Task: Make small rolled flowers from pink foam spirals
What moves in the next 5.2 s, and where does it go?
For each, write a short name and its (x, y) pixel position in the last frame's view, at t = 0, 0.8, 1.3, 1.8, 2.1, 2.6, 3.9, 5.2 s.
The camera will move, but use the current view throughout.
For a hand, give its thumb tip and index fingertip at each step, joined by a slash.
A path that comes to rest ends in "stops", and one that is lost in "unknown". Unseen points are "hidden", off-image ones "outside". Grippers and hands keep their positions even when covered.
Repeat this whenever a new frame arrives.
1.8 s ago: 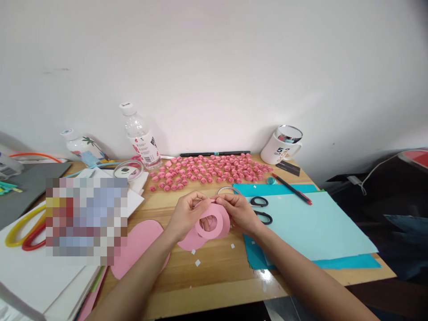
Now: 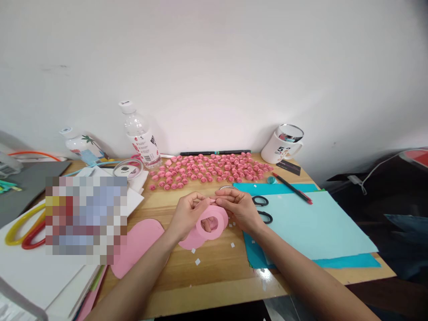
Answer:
pink foam spiral: (211, 221) (213, 223) (213, 227) (213, 232) (212, 247) (212, 224) (213, 218) (212, 223)
left hand: (214, 200)/(209, 205) (215, 203)/(212, 207) (216, 205)/(216, 212) (218, 209)/(218, 222) (223, 217)/(218, 233) (215, 201)/(211, 214) (214, 199)/(218, 201) (217, 207)/(216, 224)
right hand: (219, 201)/(217, 194) (218, 206)/(219, 195) (215, 211)/(221, 198) (213, 218)/(217, 204) (211, 234)/(214, 201) (216, 207)/(215, 202) (221, 201)/(223, 194) (217, 216)/(223, 205)

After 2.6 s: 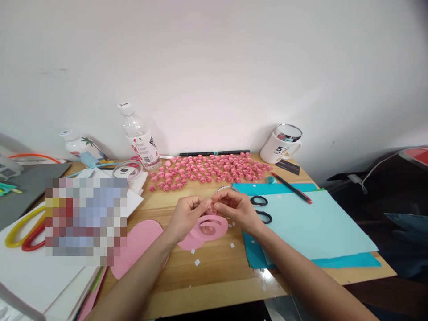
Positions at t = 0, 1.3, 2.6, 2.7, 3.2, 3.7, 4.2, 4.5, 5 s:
pink foam spiral: (211, 225) (212, 219) (211, 223) (211, 224) (209, 239) (210, 239) (218, 226) stops
left hand: (214, 202)/(210, 214) (213, 200)/(217, 202) (216, 207)/(215, 224) (216, 208)/(217, 225) (222, 218)/(217, 237) (214, 202)/(211, 216) (214, 200)/(219, 205) (215, 201)/(218, 206) (214, 200)/(213, 209)
right hand: (215, 207)/(214, 202) (219, 201)/(222, 195) (216, 216)/(222, 205) (217, 218)/(221, 205) (212, 240)/(220, 215) (214, 211)/(212, 204) (219, 200)/(216, 196) stops

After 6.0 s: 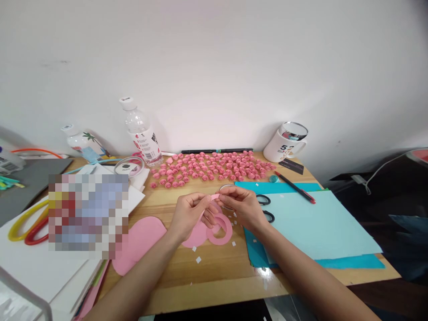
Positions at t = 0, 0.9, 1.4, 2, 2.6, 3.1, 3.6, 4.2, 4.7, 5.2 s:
pink foam spiral: (218, 224) (216, 223) (215, 220) (214, 213) (213, 209) (214, 210) (214, 208) (212, 201) stops
left hand: (214, 197)/(214, 206) (213, 198)/(214, 208) (211, 196)/(213, 205) (213, 197)/(217, 200) (212, 196)/(217, 193) (214, 197)/(219, 197) (213, 197)/(220, 195) (212, 195)/(217, 194) (213, 197)/(220, 201) (212, 196)/(218, 205)

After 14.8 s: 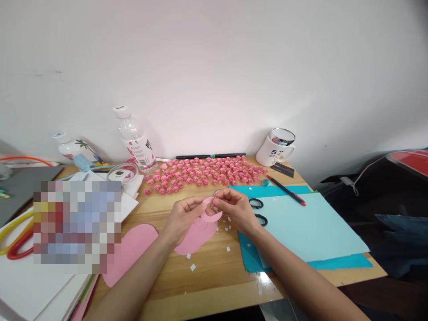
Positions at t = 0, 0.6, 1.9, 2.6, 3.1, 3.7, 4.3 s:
left hand: (208, 204)/(212, 204) (211, 205)/(215, 206) (212, 208)/(215, 207) (209, 205)/(211, 207) (202, 198)/(202, 200) (217, 215)/(214, 204) (203, 202)/(200, 201)
right hand: (216, 202)/(217, 199) (215, 201)/(219, 201) (213, 204)/(216, 204) (209, 209)/(212, 208) (209, 208)/(213, 203) (216, 200)/(219, 193) (207, 213)/(213, 211)

